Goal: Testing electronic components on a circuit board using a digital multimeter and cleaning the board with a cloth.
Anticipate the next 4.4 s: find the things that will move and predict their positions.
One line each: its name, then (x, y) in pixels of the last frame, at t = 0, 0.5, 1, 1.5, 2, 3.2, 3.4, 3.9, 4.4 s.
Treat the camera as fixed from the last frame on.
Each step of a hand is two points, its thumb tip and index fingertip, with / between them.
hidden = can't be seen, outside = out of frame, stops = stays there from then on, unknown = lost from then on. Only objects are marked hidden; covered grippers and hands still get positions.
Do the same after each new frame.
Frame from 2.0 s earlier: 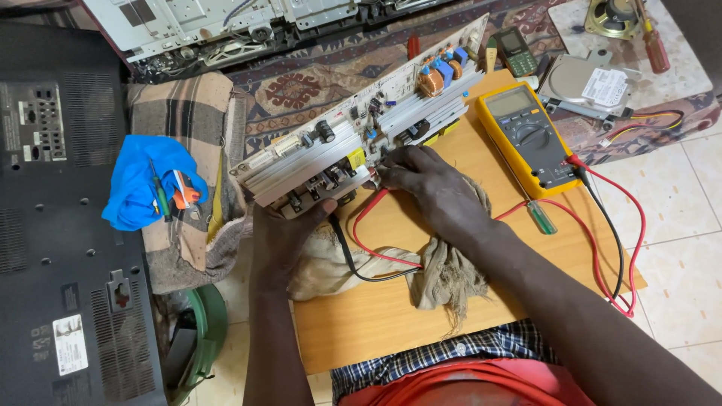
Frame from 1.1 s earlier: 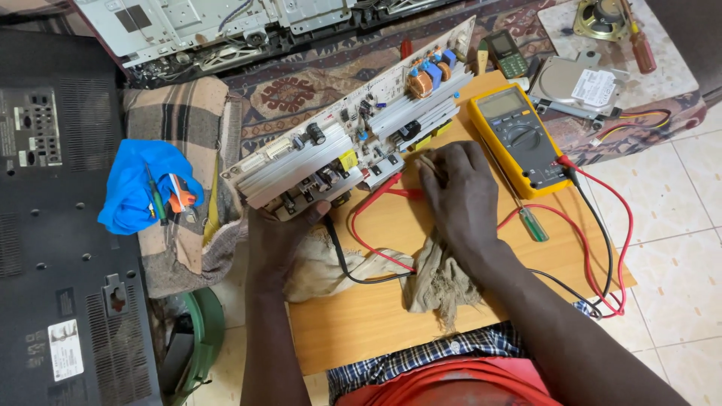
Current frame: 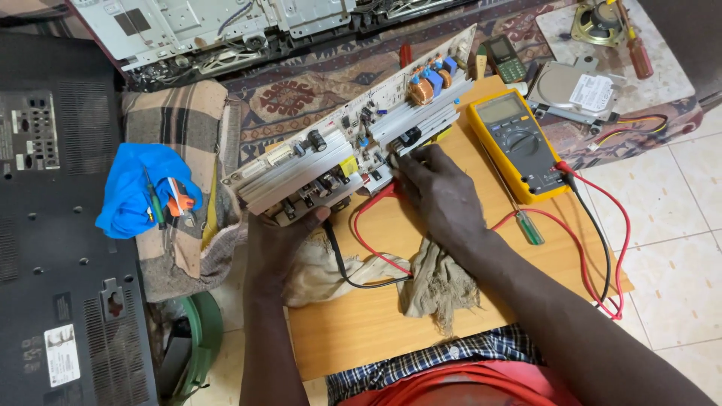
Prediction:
circuit board with silver heatsinks: (354, 134) (355, 135) (359, 138) (356, 134) (348, 129) (345, 126) (348, 125) (349, 124) (345, 120)
red toothbrush: hidden hidden hidden hidden (422, 188) (475, 240) (456, 177) (417, 180) (409, 170)
left hand: (330, 213)/(284, 173) (329, 208)/(290, 174) (330, 211)/(294, 176) (337, 209)/(302, 174) (327, 208)/(296, 176) (318, 203)/(303, 179) (319, 204)/(286, 171) (331, 202)/(302, 171) (325, 199)/(297, 168)
right hand: (400, 179)/(396, 163) (394, 180)/(396, 174) (391, 185)/(400, 183) (394, 205)/(405, 202) (408, 212)/(405, 199) (486, 237)/(485, 236) (467, 177)/(469, 183) (424, 185)/(433, 183) (418, 176)/(426, 166)

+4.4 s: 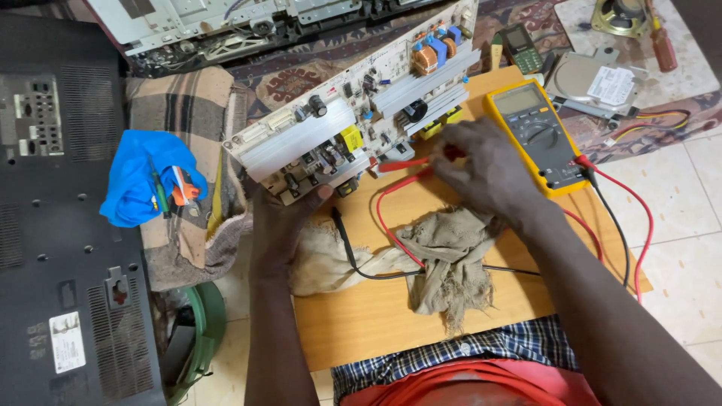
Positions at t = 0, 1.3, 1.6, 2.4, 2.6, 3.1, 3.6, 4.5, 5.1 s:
red toothbrush: (423, 161) (422, 166) (463, 165) (438, 155) (440, 168) (424, 168) (441, 168) (404, 179) (434, 173)
left hand: (335, 190)/(307, 157) (335, 185)/(306, 154) (333, 186)/(299, 151) (332, 194)/(290, 156) (335, 192)/(299, 157) (329, 187)/(306, 158) (336, 188)/(286, 150) (331, 189)/(292, 155) (333, 190)/(298, 157)
right hand: (431, 168)/(440, 157) (423, 173)/(431, 183) (469, 168)/(477, 173) (435, 161)/(442, 163) (441, 171)/(448, 174) (420, 169)/(433, 168) (443, 178)/(453, 173) (400, 186)/(414, 192) (428, 177)/(442, 178)

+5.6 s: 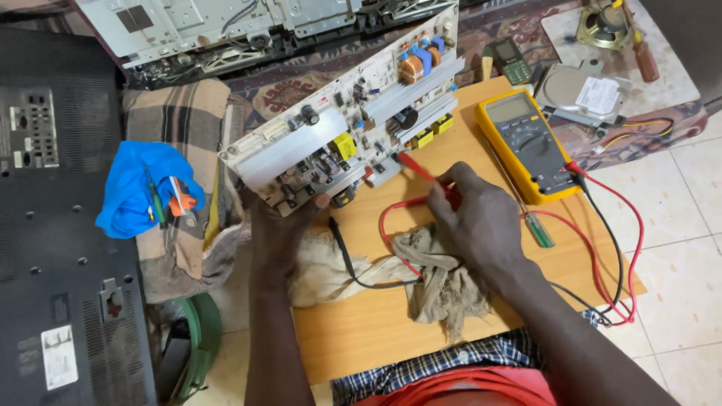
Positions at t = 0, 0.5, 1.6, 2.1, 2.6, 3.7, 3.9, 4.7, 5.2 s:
circuit board with silver heatsinks: (347, 113) (352, 114) (353, 113) (349, 110) (347, 106) (353, 103) (353, 104) (364, 99) (368, 98)
red toothbrush: (434, 182) (416, 182) (470, 161) (442, 198) (392, 251) (478, 191) (491, 187) (492, 203) (501, 214)
left hand: (326, 193)/(285, 161) (331, 197)/(301, 169) (328, 194)/(307, 164) (332, 196)/(285, 168) (316, 188)/(290, 160) (327, 174)/(311, 144) (328, 174)/(312, 146) (328, 160)/(323, 130) (332, 156)/(327, 130)
right hand: (430, 189)/(441, 187) (411, 185)/(424, 184) (475, 165)/(481, 177) (452, 203)/(449, 194) (394, 256)/(393, 247) (476, 196)/(476, 184) (494, 195)/(493, 180) (493, 199)/(496, 194) (448, 240)/(445, 222)

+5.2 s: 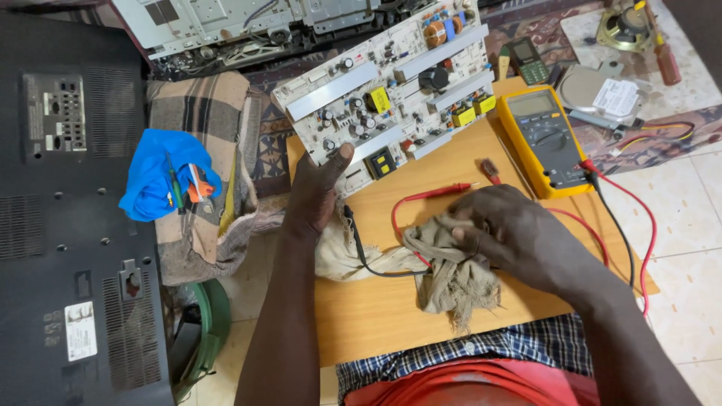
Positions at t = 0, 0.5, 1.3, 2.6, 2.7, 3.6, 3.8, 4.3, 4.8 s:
dirty beige cloth: (453, 259) (441, 243) (439, 264) (436, 263) (437, 263) (411, 230) (411, 231) (407, 218) (409, 218)
left hand: (349, 146)/(344, 121) (347, 134)/(334, 121) (348, 131)/(338, 121) (348, 132)/(336, 121) (347, 130)/(337, 119) (343, 128)/(331, 117) (347, 130)/(335, 117) stops
right hand: (459, 234)/(456, 217) (412, 160)/(419, 148) (387, 196)/(383, 188) (389, 174)/(396, 172) (389, 194)/(394, 192) (367, 209)/(367, 202) (358, 198)/(355, 174) (358, 204)/(348, 184) (370, 206)/(361, 180)

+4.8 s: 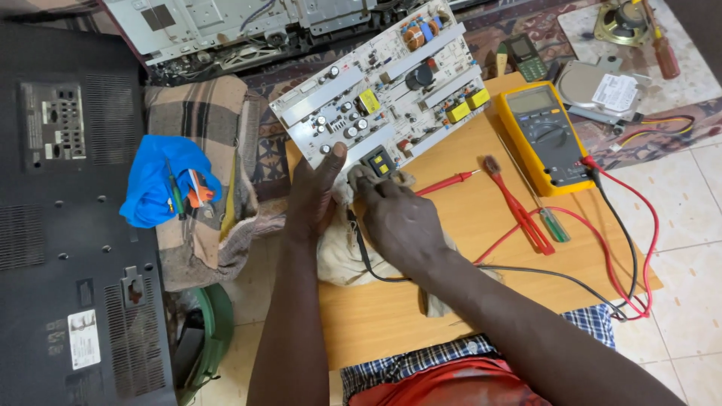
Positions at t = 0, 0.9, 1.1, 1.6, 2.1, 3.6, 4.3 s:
dirty beige cloth: (408, 222) (410, 225) (419, 235) (429, 243) (432, 262) (432, 266) (410, 229)
left hand: (348, 138)/(331, 123) (346, 132)/(329, 118) (346, 134)/(332, 122) (347, 136)/(331, 123) (345, 135)/(334, 123) (346, 134)/(330, 123) (369, 161)/(348, 135)
right hand: (370, 210)/(360, 184) (369, 217)/(365, 196) (373, 197)/(366, 184) (390, 151)/(397, 139) (373, 176)/(362, 169) (397, 182)/(406, 180) (386, 166)/(391, 169)

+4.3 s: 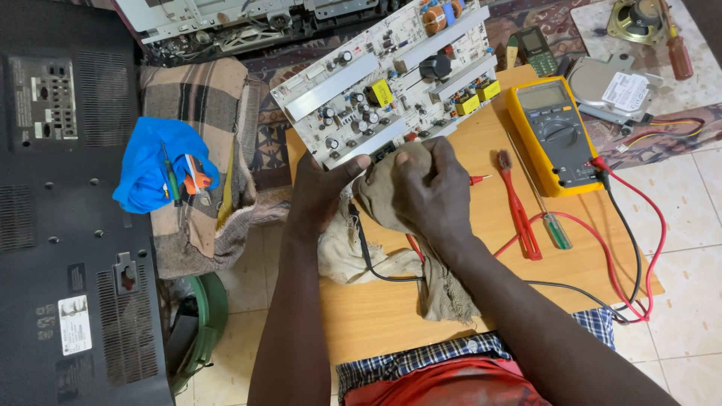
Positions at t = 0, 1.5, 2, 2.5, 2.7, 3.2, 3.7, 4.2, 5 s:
circuit board with silver heatsinks: (386, 86) (404, 84) (410, 82) (414, 81) (408, 80) (408, 80) (402, 78) (412, 84) (406, 83)
dirty beige cloth: (415, 226) (429, 257) (413, 228) (393, 203) (382, 194) (383, 191) (378, 197) (397, 210) (406, 231)
left hand: (376, 153)/(355, 126) (369, 181)/(375, 148) (363, 187)/(375, 159) (355, 198)/(361, 182) (352, 199)/(358, 185) (350, 200)/(355, 191) (355, 198)/(358, 193) (381, 166)/(383, 166) (378, 172)/(373, 171)
right hand: (393, 160)/(398, 162) (359, 180)/(351, 168) (345, 179)/(335, 172) (355, 170)/(365, 152) (353, 181)/(353, 166) (348, 191)/(340, 173) (353, 164)/(359, 143) (354, 175)/(354, 167) (365, 195)/(380, 182)

